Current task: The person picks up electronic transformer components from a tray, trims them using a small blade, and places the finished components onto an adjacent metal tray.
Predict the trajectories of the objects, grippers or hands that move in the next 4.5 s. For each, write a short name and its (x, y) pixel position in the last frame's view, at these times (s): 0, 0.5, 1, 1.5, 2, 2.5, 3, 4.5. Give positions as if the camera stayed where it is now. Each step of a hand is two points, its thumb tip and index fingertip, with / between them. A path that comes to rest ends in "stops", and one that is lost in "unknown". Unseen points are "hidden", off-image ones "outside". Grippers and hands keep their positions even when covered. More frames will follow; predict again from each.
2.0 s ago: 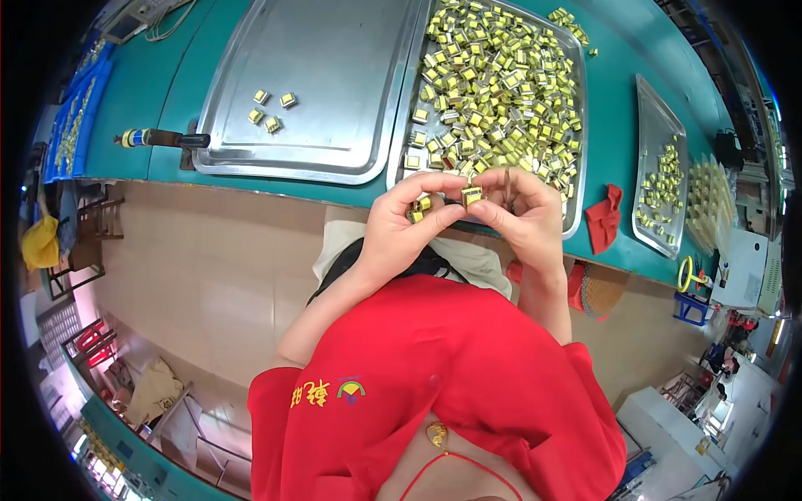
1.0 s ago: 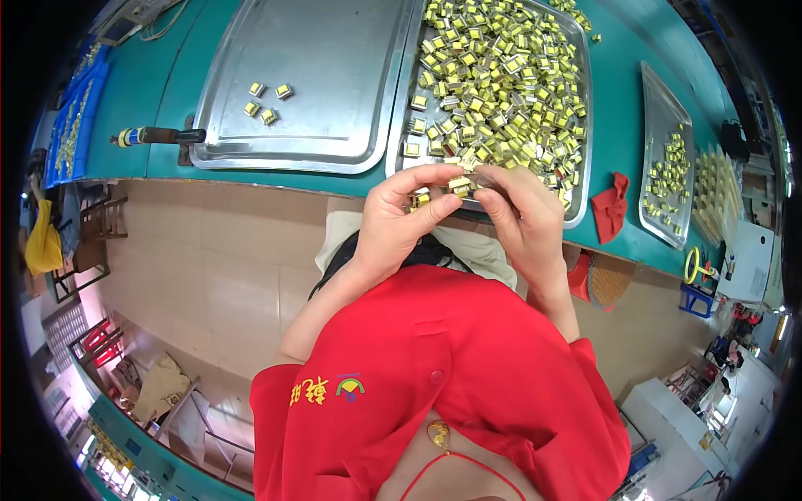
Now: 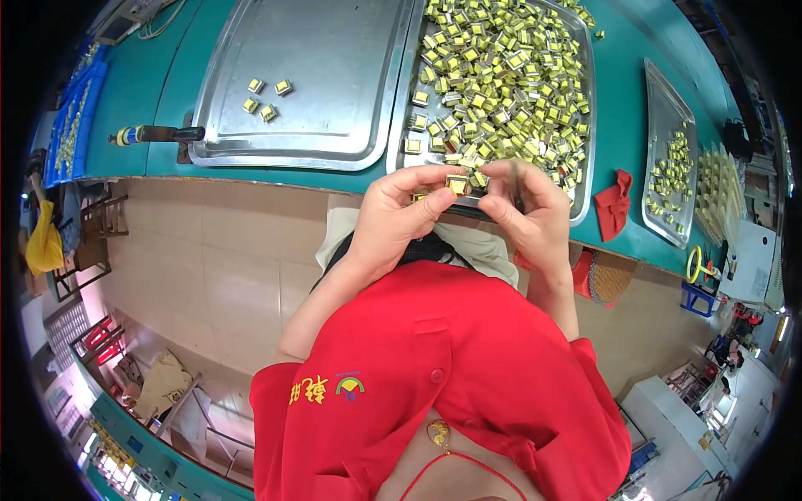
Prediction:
small metal trimming blade: (515, 190) (510, 188) (507, 197) (513, 195) (554, 186) (546, 162) (561, 160) (497, 198)
bunch of yellow transformers: (420, 197) (421, 199) (424, 196) (431, 200) (418, 199) (418, 214) (422, 217) (424, 199)
small yellow transformer: (457, 184) (464, 188) (466, 190) (462, 192) (452, 183) (427, 174) hidden hidden
small yellow transformer: hidden hidden hidden hidden hidden hidden (536, 146) (473, 188)
left hand: (449, 195)/(457, 172) (453, 195)/(458, 179) (450, 188)/(465, 174) (456, 198)/(472, 176) (451, 197)/(455, 162) (436, 177)/(449, 153) (445, 175)/(451, 189) (462, 199)/(461, 171)
right hand: (476, 202)/(485, 173) (466, 206)/(472, 173) (460, 205)/(469, 170) (467, 205)/(475, 178) (510, 188)/(522, 166) (527, 164)/(540, 141) (536, 156)/(547, 141) (474, 202)/(514, 206)

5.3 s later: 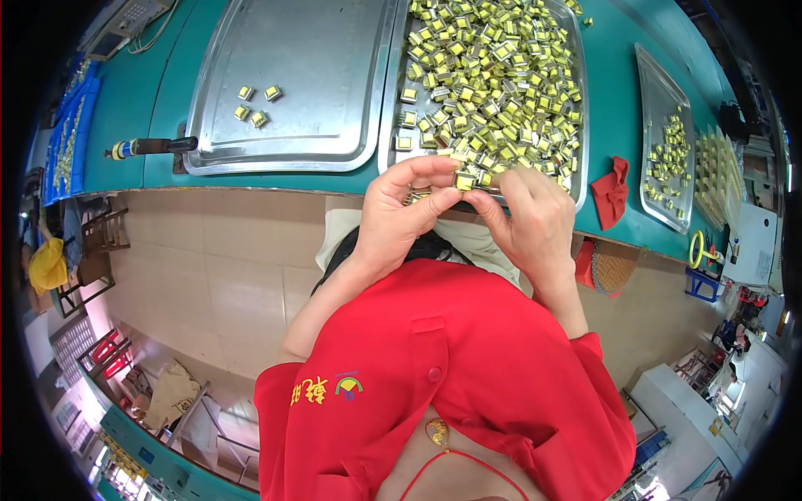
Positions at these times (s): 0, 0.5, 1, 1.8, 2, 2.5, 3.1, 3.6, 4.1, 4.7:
small metal trimming blade: (489, 189) (490, 192) (522, 191) (523, 188) (524, 189) (521, 190) (518, 193) (520, 189) (517, 188) (509, 193)
right hand: (468, 196)/(506, 197) (469, 200)/(503, 196) (477, 197)/(482, 179) (481, 196)/(483, 182) (481, 197)/(483, 183) (473, 198)/(481, 168) (472, 198)/(480, 172) (473, 194)/(483, 170) (471, 193)/(484, 174) (468, 195)/(474, 167)

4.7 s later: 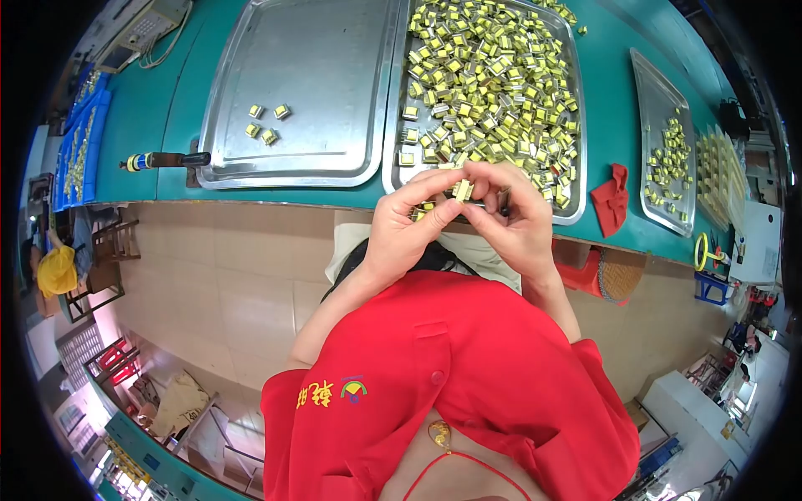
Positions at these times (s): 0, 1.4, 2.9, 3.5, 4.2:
small metal trimming blade: (505, 203) (504, 207) (534, 170) (537, 154) (517, 179)
small yellow transformer: (462, 190) (464, 194) (418, 184) hidden hidden
small yellow transformer: hidden hidden hidden (514, 139) (462, 203)
left hand: (456, 206)/(460, 174) (448, 191)/(462, 179) (410, 173)/(435, 161) (312, 126)/(306, 110) (453, 217)/(462, 187)
right hand: (467, 207)/(471, 179) (456, 205)/(478, 190) (512, 166)/(516, 147) (514, 151)/(516, 131) (479, 195)/(472, 160)

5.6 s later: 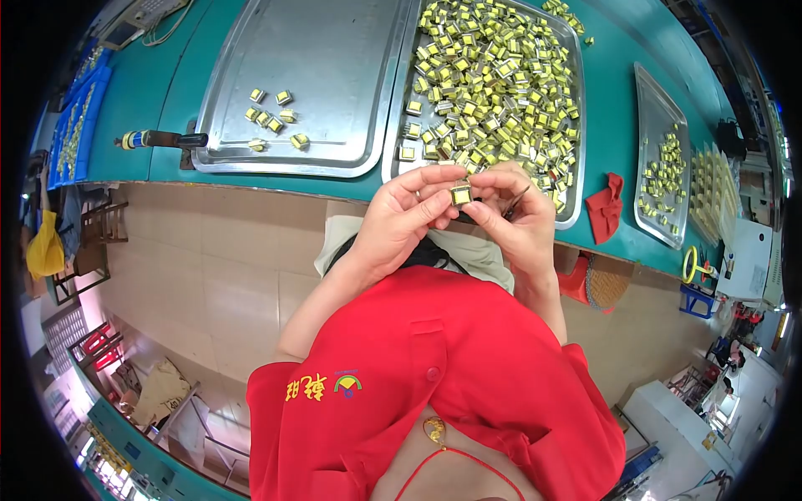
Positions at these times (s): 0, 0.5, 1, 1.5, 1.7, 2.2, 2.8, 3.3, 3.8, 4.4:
small metal trimming blade: (515, 202) (545, 183) (477, 194) (472, 195) (472, 198) (516, 195) (570, 181) (514, 158) (530, 192) (522, 208)
small yellow transformer: (461, 195) (456, 191) (445, 186) (445, 188) (446, 190) (453, 193) (446, 186) (437, 191) (428, 196) (437, 199)
left hand: (446, 198)/(459, 173) (449, 204)/(448, 167) (446, 198)/(432, 157) (446, 200)/(433, 158) (447, 204)/(434, 162) (450, 202)/(445, 167) (445, 200)/(434, 158) (435, 170)/(451, 160) (467, 208)/(472, 177) (471, 199)/(481, 174)
right hand: (468, 206)/(475, 182) (518, 180)/(524, 165) (482, 205)/(484, 184) (479, 205)/(478, 183) (481, 208)/(478, 188) (483, 199)/(488, 180) (542, 171)/(544, 170) (506, 167)/(516, 149) (485, 201)/(486, 169) (476, 208)/(480, 177)

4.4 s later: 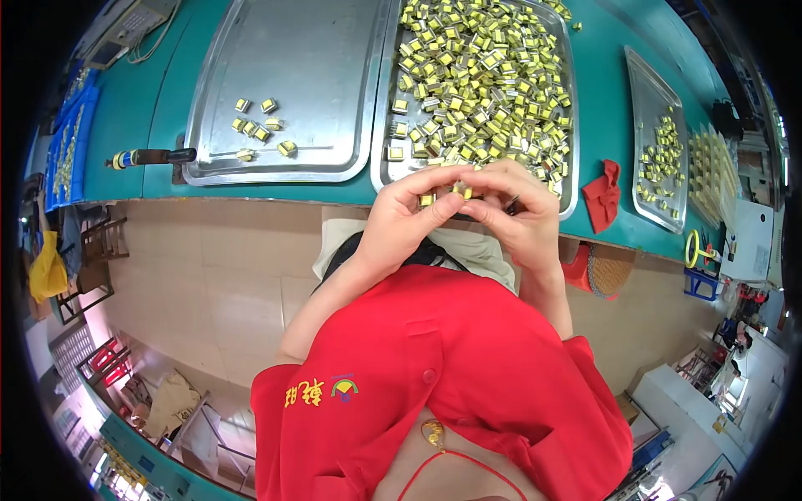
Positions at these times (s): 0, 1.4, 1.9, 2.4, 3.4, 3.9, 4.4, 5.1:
small metal trimming blade: (514, 203) (531, 185) (516, 190) (521, 195) (529, 190) (518, 168) (470, 194) (470, 198)
small yellow transformer: (462, 190) (420, 180) (426, 193) (429, 195) (431, 196) (425, 190) hidden hidden
small yellow transformer: hidden hidden (467, 191) (468, 190) (457, 191) (448, 181) (440, 186) (444, 191)
left hand: (462, 196)/(470, 170) (434, 184)/(438, 157) (457, 207)/(459, 176) (456, 203)/(463, 172) (461, 207)/(466, 176) (445, 193)/(455, 168) (427, 183)/(444, 163) (434, 190)/(450, 169)
right hand: (467, 206)/(469, 175) (493, 184)/(501, 169) (478, 198)/(476, 184) (476, 206)/(482, 180) (489, 188)/(494, 172) (508, 175)/(499, 163) (447, 207)/(496, 198) (453, 205)/(495, 203)

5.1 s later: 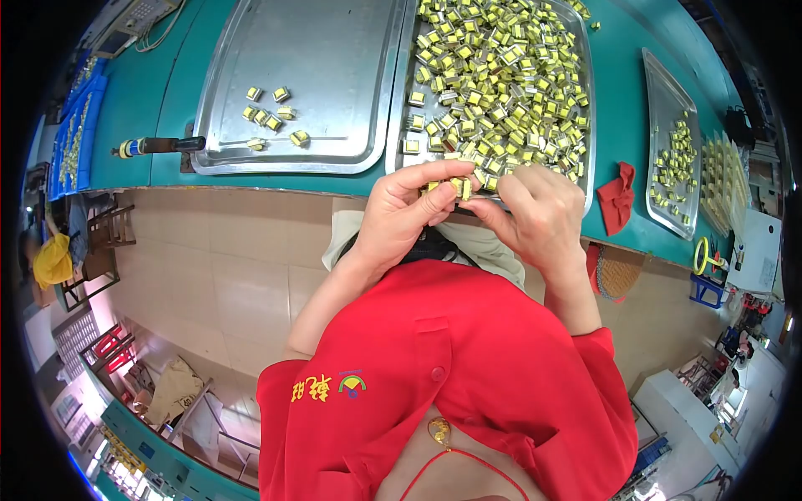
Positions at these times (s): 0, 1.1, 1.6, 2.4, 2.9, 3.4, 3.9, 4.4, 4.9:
small metal trimming blade: (487, 195) (489, 197) (488, 197) (558, 206) (495, 147) (512, 160) (527, 178) (533, 187) (530, 197)
small yellow transformer: (461, 188) (464, 189) (456, 181) (443, 169) hidden hidden hidden hidden hidden
small yellow transformer: hidden hidden hidden hidden hidden (472, 163) (481, 188) (476, 184) (473, 181)
right hand: (470, 203)/(512, 202) (470, 207)/(512, 204) (469, 205)/(512, 205) (522, 190)/(524, 177) (499, 156)/(497, 139) (482, 162)/(481, 150) (492, 184)/(486, 166) (487, 198)/(490, 168) (484, 200)/(488, 171)

